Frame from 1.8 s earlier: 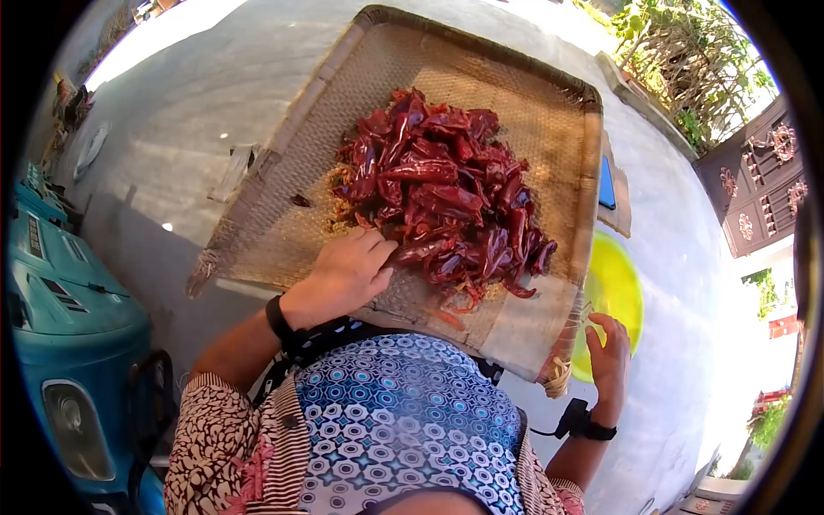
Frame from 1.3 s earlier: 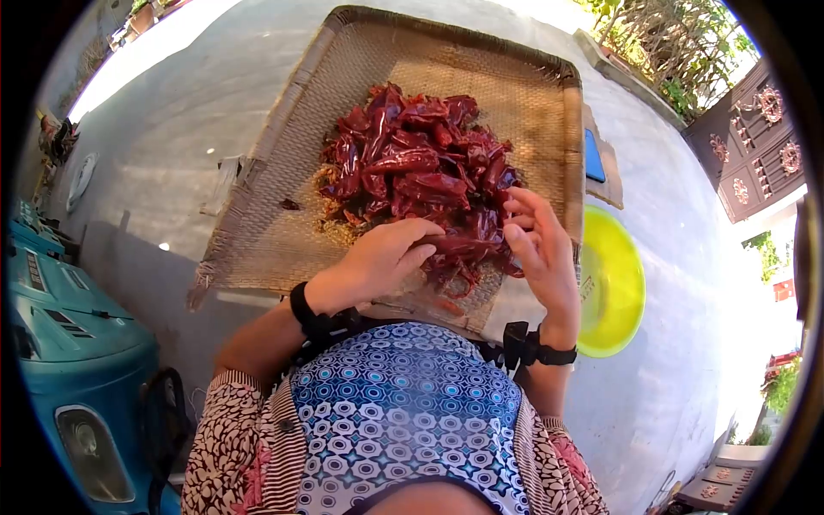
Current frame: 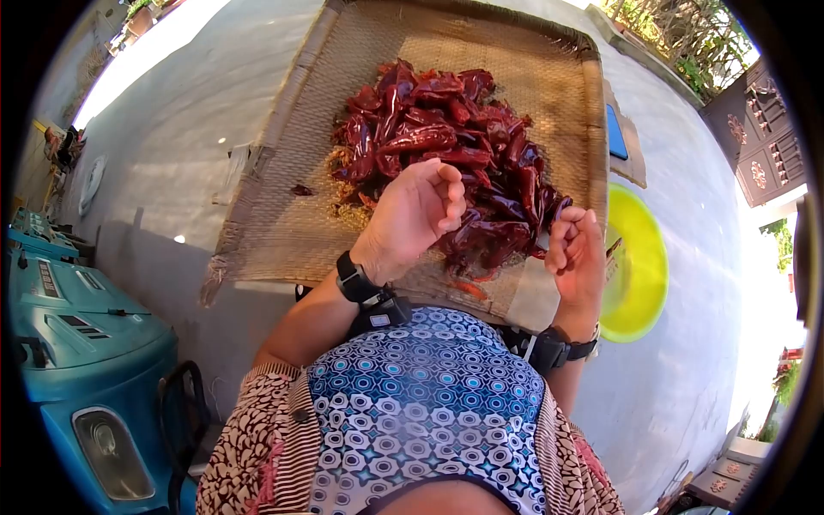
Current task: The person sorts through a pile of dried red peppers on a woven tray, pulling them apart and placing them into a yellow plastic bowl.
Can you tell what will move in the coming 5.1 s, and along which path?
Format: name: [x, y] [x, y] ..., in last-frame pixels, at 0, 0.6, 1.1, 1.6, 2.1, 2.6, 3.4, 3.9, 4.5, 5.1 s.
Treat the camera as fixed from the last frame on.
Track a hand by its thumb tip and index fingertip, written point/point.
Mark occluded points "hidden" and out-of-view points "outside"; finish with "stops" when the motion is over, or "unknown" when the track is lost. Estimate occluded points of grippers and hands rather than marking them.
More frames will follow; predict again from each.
dried red pepper: hidden hidden hidden hidden hidden hidden hidden [440, 158] [559, 176] hidden
left hand: [431, 160]/[453, 176] [466, 134]/[466, 112] [501, 216]/[505, 212] [533, 284]/[528, 264] [529, 259]/[519, 258] [420, 116]/[422, 134] [404, 101]/[400, 90] [419, 172]/[423, 143] [441, 187]/[440, 149] [457, 207]/[462, 194]
right hand: [594, 215]/[568, 216] [405, 244]/[422, 272] [546, 147]/[505, 177] [559, 118]/[541, 120] [471, 147]/[476, 142] [397, 227]/[413, 190] [358, 260]/[367, 224] [472, 160]/[474, 153] [589, 186]/[563, 187] [504, 208]/[503, 188]

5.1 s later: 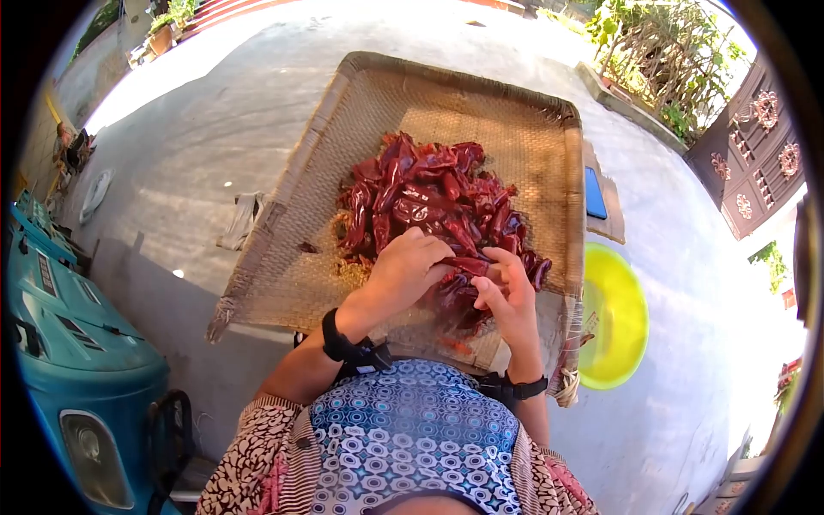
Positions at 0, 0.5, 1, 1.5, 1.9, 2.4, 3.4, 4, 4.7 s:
dried red pepper: [466, 267] [570, 252] hidden hidden hidden hidden hidden hidden hidden
dried red pepper: hidden hidden hidden [458, 260] [555, 260] hidden hidden hidden hidden
dried red pepper: hidden hidden hidden hidden hidden hidden [382, 227] [429, 277] [635, 313]
left hand: [446, 271]/[450, 260] [436, 280]/[442, 263] [410, 218]/[415, 202] [441, 260]/[448, 250] [445, 271]/[438, 239] [454, 287]/[457, 273] [379, 246]/[365, 239] [404, 271]/[404, 260] [390, 250]/[387, 236]
right hand: [485, 273]/[485, 255] [583, 269]/[568, 270] [582, 280]/[570, 273] [475, 265]/[468, 258] [555, 268]/[547, 263] [527, 270]/[507, 264] [579, 283]/[566, 264] [444, 286]/[449, 276] [618, 317]/[617, 296]

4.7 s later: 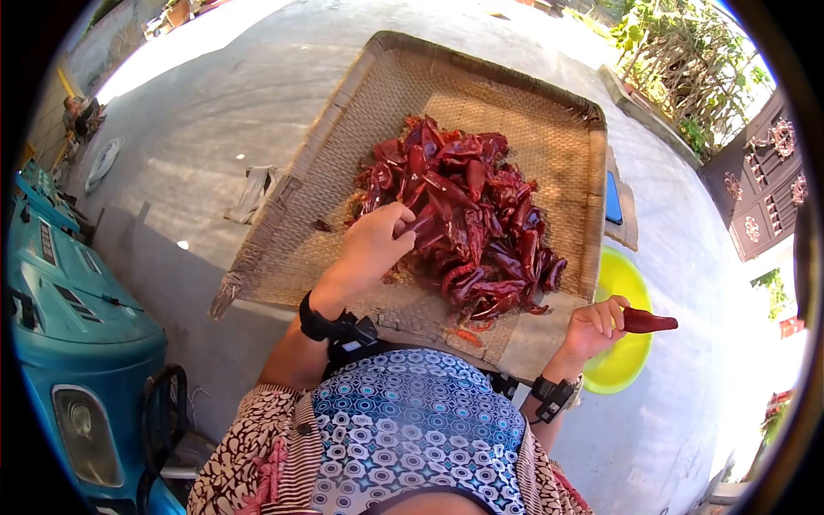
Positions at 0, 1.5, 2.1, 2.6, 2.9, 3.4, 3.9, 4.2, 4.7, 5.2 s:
dried red pepper: hidden [458, 199] [554, 261] hidden hidden hidden hidden hidden hidden hidden
dried red pepper: hidden hidden [434, 207] [460, 247] [467, 282] [624, 339] hidden hidden hidden hidden
dried red pepper: hidden hidden hidden [438, 218] [438, 218] [431, 211] [471, 274] [515, 253] hidden hidden
left hand: [411, 235]/[408, 220] [429, 209]/[440, 189] [438, 226]/[420, 208] [431, 250]/[441, 236] [448, 273]/[451, 259] [410, 228]/[410, 218] [445, 268]/[452, 264] [450, 254]/[457, 239] [471, 290]/[476, 282] [471, 300]/[473, 293]
right hand: [630, 324]/[630, 303] [569, 284]/[558, 259] [570, 274]/[555, 268] [524, 268]/[514, 251] [498, 274]/[490, 269] [615, 304]/[617, 292] [494, 278]/[492, 265] [534, 274]/[530, 270] [562, 300]/[556, 274] [497, 335]/[500, 320]

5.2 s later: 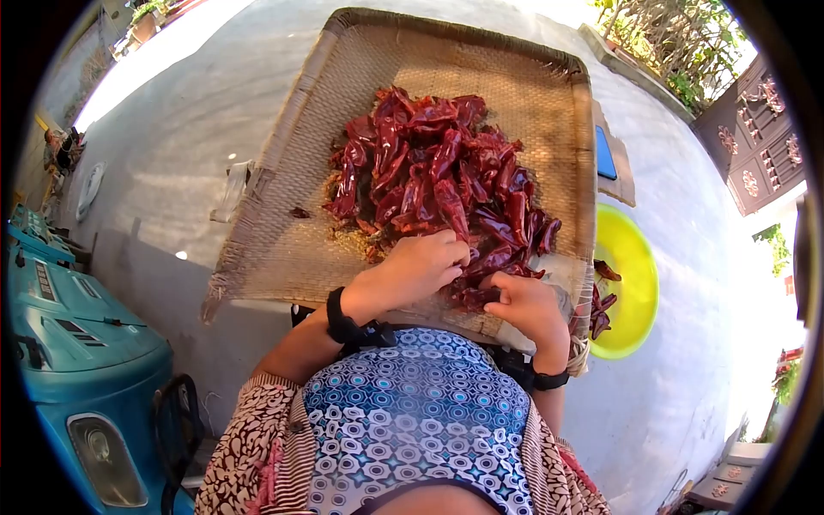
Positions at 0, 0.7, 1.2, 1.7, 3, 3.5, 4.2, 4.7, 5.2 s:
thin dried red chili: hidden [473, 308] [477, 280] [618, 257] hidden hidden hidden hidden hidden
dried red pepper: [451, 206] [451, 206] [451, 206] [456, 209] [609, 235] hidden hidden hidden hidden
dried red pepper: [445, 152] [445, 152] [445, 152] [445, 152] [444, 151] [483, 229] hidden hidden hidden
dried red pepper: hidden hidden hidden hidden hidden hidden hidden [464, 218] [561, 217]
left hand: [459, 272]/[461, 264] [457, 275]/[460, 269] [465, 267]/[460, 262] [441, 208]/[452, 181] [442, 199]/[438, 175] [449, 241]/[453, 236] [422, 139]/[424, 118] [433, 206]/[441, 201] [426, 216]/[431, 211]
right hand: [491, 306]/[493, 290] [484, 314]/[485, 296] [482, 290]/[491, 279] [620, 269]/[608, 251] [608, 258]/[587, 250] [497, 235]/[504, 213] [619, 266]/[607, 248] [526, 221]/[509, 212] [581, 244]/[567, 235]

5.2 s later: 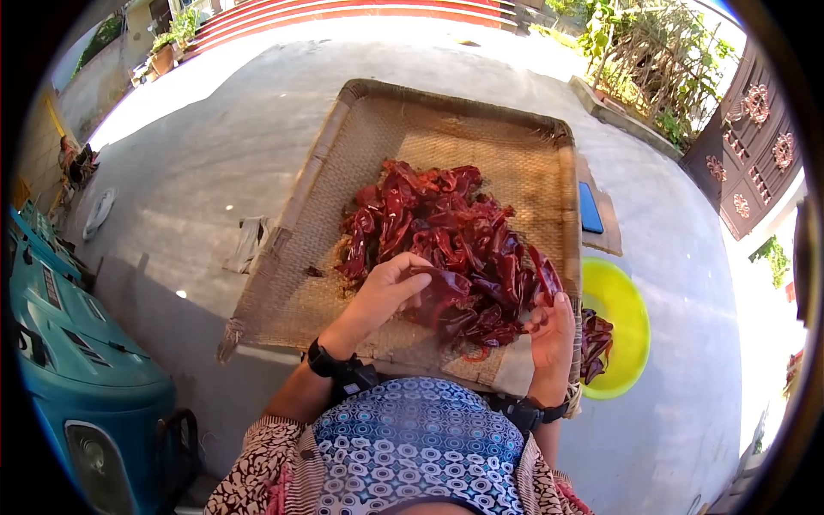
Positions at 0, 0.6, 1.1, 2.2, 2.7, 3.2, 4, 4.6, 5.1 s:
dried red pepper: [442, 282] [459, 310] [595, 286] hidden hidden hidden hidden hidden hidden
dried red pepper: hidden hidden hidden [440, 289] [484, 290] hidden hidden hidden hidden
short dried red pepper: hidden hidden hidden hidden [421, 269] [455, 294] [460, 298] hidden hidden
left hand: [427, 278]/[432, 274] [445, 302]/[448, 297] [402, 243]/[388, 224] [414, 287]/[423, 277] [408, 273]/[410, 260] [436, 299]/[442, 291] [443, 300]/[445, 291] [418, 284]/[409, 263] [402, 285]/[395, 266]
right hand: [564, 296]/[552, 290] [476, 315]/[472, 309] [600, 313]/[586, 294] [455, 306]/[458, 289] [495, 295]/[494, 288] [539, 292]/[517, 282] [569, 303]/[546, 288] [569, 303]/[556, 301] [565, 306]/[558, 300]

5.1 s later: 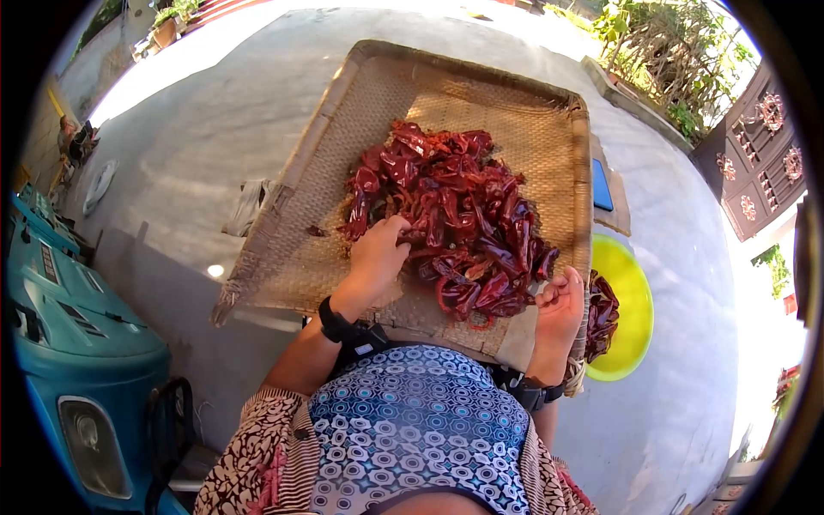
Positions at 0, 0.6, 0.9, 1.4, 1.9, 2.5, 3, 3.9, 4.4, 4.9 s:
dried red pepper: hidden [443, 262] [557, 253] hidden hidden hidden hidden hidden hidden hidden
dried red pepper: hidden hidden hidden hidden hidden [462, 212] [474, 235] hidden hidden hidden
left hand: [408, 246]/[402, 226] [450, 277]/[444, 265] [408, 243]/[397, 224] [425, 251]/[427, 238] [436, 239]/[416, 222] [468, 227]/[465, 217] [478, 232]/[482, 237] [401, 226]/[406, 222] [422, 213]/[417, 198] [363, 180]/[358, 163]
right hand: [576, 278]/[569, 270] [455, 267]/[455, 256] [576, 268]/[567, 262] [514, 260]/[506, 250] [572, 267]/[560, 261] [502, 252]/[502, 239] [489, 256]/[487, 251] [501, 251]/[496, 238] [563, 264]/[560, 259] [580, 274]/[569, 262]

